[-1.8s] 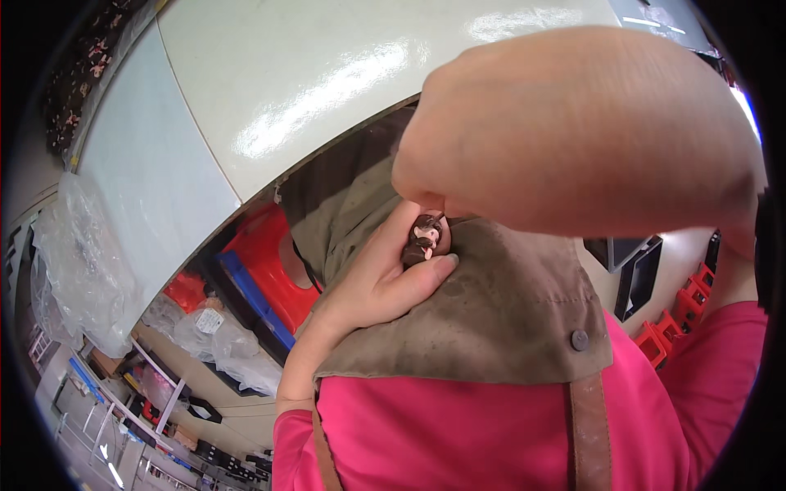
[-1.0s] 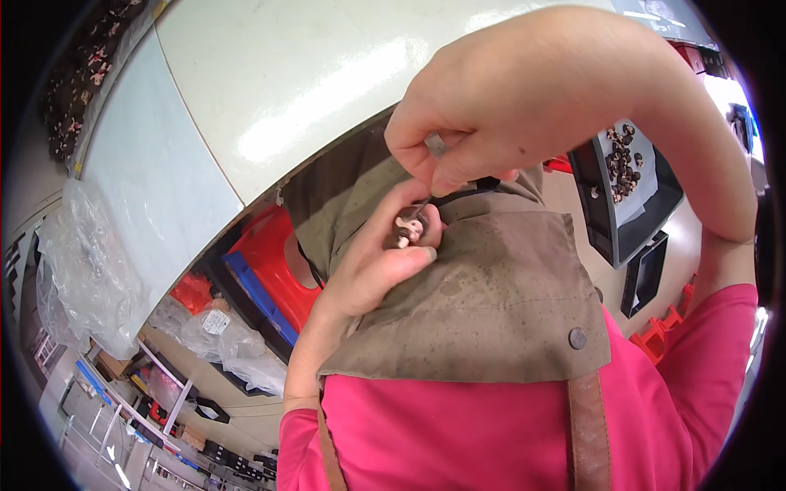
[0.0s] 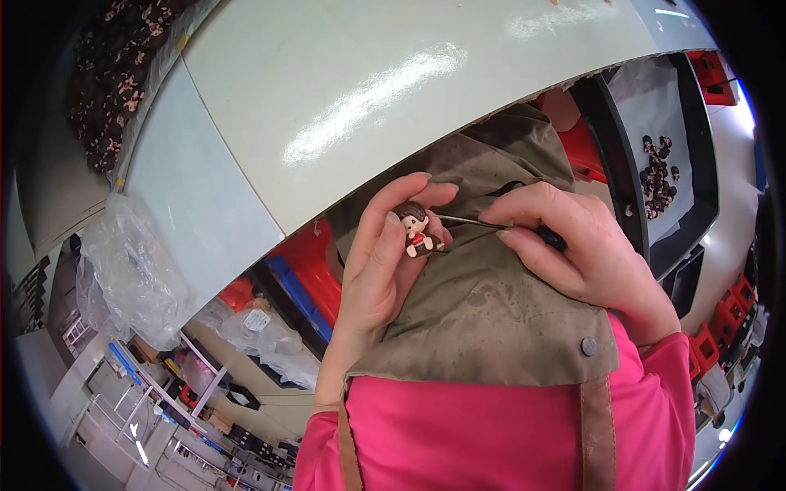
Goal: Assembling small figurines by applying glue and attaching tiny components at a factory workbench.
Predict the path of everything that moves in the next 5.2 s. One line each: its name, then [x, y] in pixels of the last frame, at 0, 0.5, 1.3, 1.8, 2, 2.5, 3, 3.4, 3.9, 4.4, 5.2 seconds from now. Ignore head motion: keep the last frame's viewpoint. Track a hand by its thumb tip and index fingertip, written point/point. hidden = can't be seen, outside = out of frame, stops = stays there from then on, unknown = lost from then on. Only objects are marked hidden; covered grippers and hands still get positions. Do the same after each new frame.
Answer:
small brown monkey figurine: [416, 230] [420, 235] [424, 233] [435, 233] [440, 240] [441, 243] [442, 242] [454, 244] [458, 245] [461, 242] [461, 239]
blue-handled screwdriver: [497, 226] [493, 234] [475, 227] [483, 226] [496, 233] [480, 236] [477, 231] [487, 238] [490, 211] [491, 204] [494, 234]
left hand: [386, 222]/[415, 166] [437, 256]/[415, 167] [457, 256]/[420, 175] [466, 256]/[436, 182] [470, 266]/[445, 191] [473, 271]/[447, 192] [474, 269]/[446, 186] [481, 270]/[458, 187] [482, 273]/[452, 181] [480, 266]/[449, 179] [478, 265]/[469, 198]
right hand: [513, 238]/[499, 215] [509, 243]/[495, 225] [504, 237]/[489, 222] [525, 239]/[502, 223] [521, 245]/[506, 231] [514, 244]/[500, 234] [518, 240]/[498, 226] [501, 241]/[489, 230] [476, 233]/[469, 215] [484, 219]/[474, 203] [537, 250]/[513, 231]

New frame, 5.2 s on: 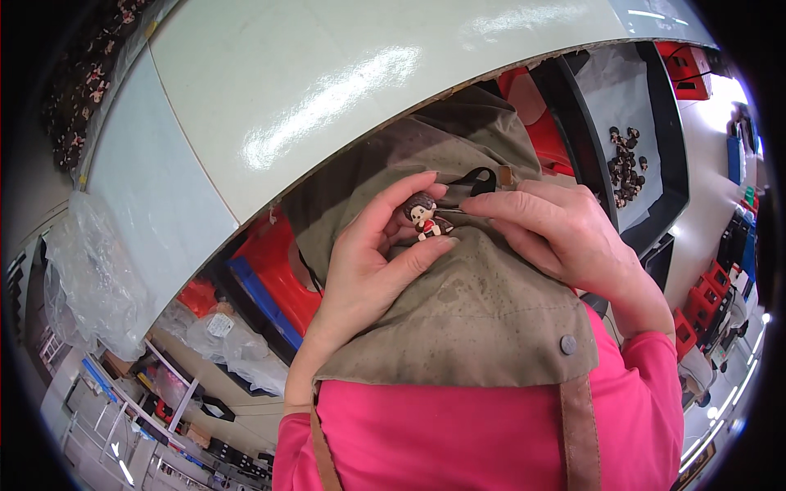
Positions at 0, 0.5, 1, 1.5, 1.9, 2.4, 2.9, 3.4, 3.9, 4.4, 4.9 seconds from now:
small brown monkey figurine: [424, 217] [429, 216] [411, 205] [415, 215] [419, 221] [419, 211] [417, 219] [404, 217] [400, 193] [399, 200] [406, 213]
blue-handled screwdriver: [459, 210] [456, 207] [481, 203] [494, 189] [484, 175] [451, 177] [452, 177] [440, 179] [443, 166] [433, 170] [435, 192]
left hand: [443, 245]/[431, 174] [444, 239]/[436, 173] [418, 236]/[417, 156] [432, 251]/[418, 170] [446, 261]/[418, 175] [447, 254]/[396, 147] [442, 263]/[412, 169] [432, 253]/[395, 166] [403, 222]/[380, 130] [410, 219]/[389, 139] [419, 231]/[395, 147]
right hand: [507, 226]/[480, 205] [512, 230]/[483, 207] [492, 211]/[470, 189] [492, 211]/[477, 185] [457, 221]/[437, 178] [436, 218]/[408, 168] [430, 222]/[412, 173] [420, 212]/[401, 174] [425, 205]/[402, 146] [417, 200]/[387, 153] [423, 210]/[393, 178]

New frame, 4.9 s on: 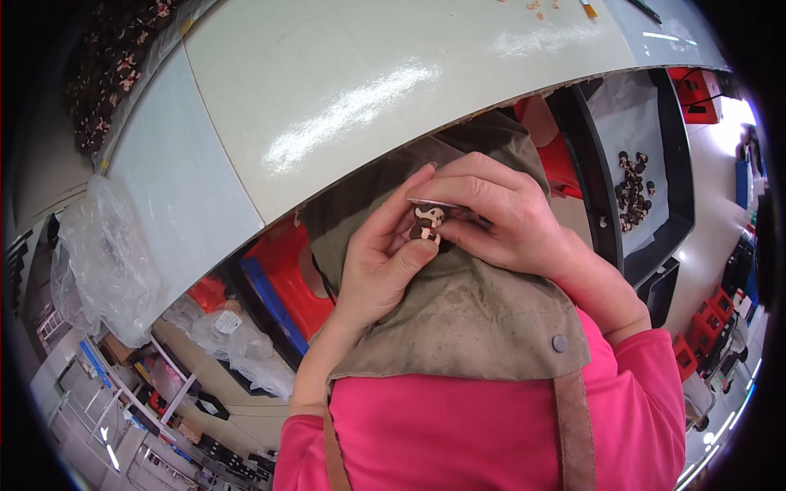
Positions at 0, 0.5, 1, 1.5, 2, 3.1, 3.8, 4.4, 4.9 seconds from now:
small brown monkey figurine: [427, 225] [441, 225] [444, 228] [450, 240] [455, 245] [457, 242] [448, 223] [447, 229] [452, 231]
blue-handled screwdriver: [454, 207] [491, 196] [487, 191] [465, 218] [472, 211] hidden [511, 217] [495, 223] [472, 225]
left hand: [439, 242]/[420, 164] [457, 259]/[436, 168] [464, 259]/[445, 175] [468, 267]/[455, 191] [468, 275]/[460, 208] [468, 263]/[459, 207] [467, 249]/[456, 192] [464, 255]/[451, 201] [470, 250]/[448, 207]
right hand: [443, 223]/[420, 193] [461, 233]/[444, 189] [472, 215]/[460, 189] [477, 234]/[462, 210] [486, 232]/[474, 213] unknown

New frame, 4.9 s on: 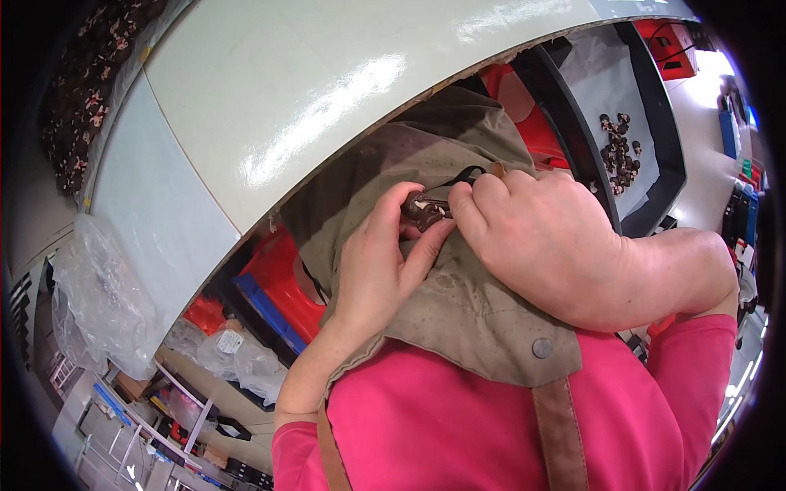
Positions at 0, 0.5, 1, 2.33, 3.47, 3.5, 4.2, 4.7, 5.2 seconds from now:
small brown monkey figurine: [425, 212] [413, 215] [405, 190] [401, 210] [449, 226] [450, 226] [430, 199] [432, 201] [450, 218]
blue-handled screwdriver: [443, 203] [449, 208] hidden [450, 234] hidden hidden [462, 210] [454, 195] [453, 199]
left hand: [447, 230]/[418, 189] [441, 234]/[417, 189] [425, 192]/[416, 165] [421, 218]/[418, 190] [472, 230]/[465, 191] [472, 231]/[467, 193] [450, 203]/[443, 178] [452, 205]/[441, 176] [473, 222]/[461, 182]
right hand: [499, 227]/[487, 200] [502, 230]/[470, 220] [473, 281]/[468, 273] [458, 315]/[482, 286] [400, 210]/[483, 197] [397, 198]/[483, 189] [454, 299]/[487, 275] [451, 278]/[475, 255] [422, 189]/[485, 185]

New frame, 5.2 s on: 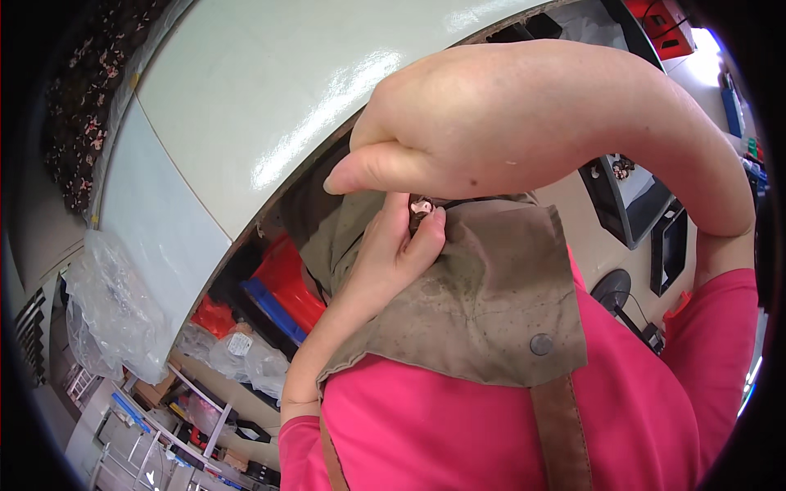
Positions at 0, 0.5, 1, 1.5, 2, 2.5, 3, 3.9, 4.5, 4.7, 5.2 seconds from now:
small brown monkey figurine: [420, 212] [395, 195] [395, 193] [408, 211] [419, 217] [382, 196] [379, 193] [390, 200] [414, 215] [419, 216] [421, 219]
blue-handled screwdriver: [407, 193] [405, 196] [402, 191] [399, 185] [414, 166] [412, 196] [414, 201] [397, 201] [422, 194] [431, 191] [432, 177]
left hand: [442, 215]/[430, 175] [416, 203]/[413, 165] [419, 196]/[408, 165] [426, 217]/[427, 173] [435, 220]/[433, 174] [412, 200]/[403, 174] [407, 195]/[398, 166] [416, 202]/[409, 172] [432, 219]/[422, 185] [436, 220]/[428, 183] [439, 222]/[436, 186]
right hand: [346, 189]/[426, 177] [407, 290]/[437, 260] [391, 259]/[425, 233] [366, 164]/[365, 155] [327, 143]/[419, 156] [422, 272]/[452, 245] [418, 272]/[448, 254] [402, 257]/[428, 228] [393, 186]/[441, 179] [380, 156]/[433, 163] [347, 115]/[418, 143]

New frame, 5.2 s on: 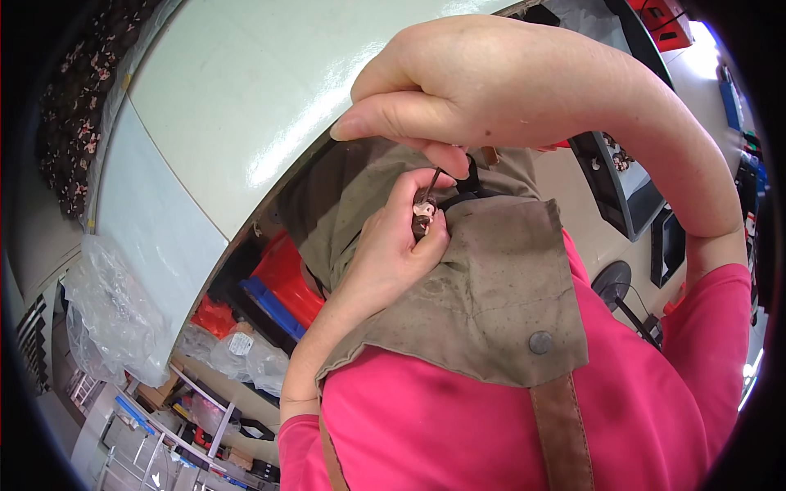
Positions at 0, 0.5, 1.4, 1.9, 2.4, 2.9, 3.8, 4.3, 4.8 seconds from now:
small brown monkey figurine: [422, 215] [424, 217] [349, 210] [246, 127] [249, 128] [237, 129] [245, 118] [244, 119] [268, 122]
blue-handled screwdriver: [437, 173] [431, 164] [393, 216] [133, 108] [123, 83] [191, 112] [229, 97] [297, 86] [260, 45]
left hand: [442, 218]/[438, 181] [443, 220]/[445, 187] [376, 205]/[353, 151] [264, 127]/[222, 114] [267, 146]/[226, 121] [253, 141]/[223, 126] [257, 128]/[231, 118] [260, 133]/[228, 112] [285, 136]/[247, 113]
right hand: [346, 108]/[421, 137] [331, 109]/[405, 135] [416, 347]/[458, 287] [67, 83]/[236, 83] [80, 67]/[196, 62] [164, 257]/[174, 170] [159, 222]/[179, 131] outside outside

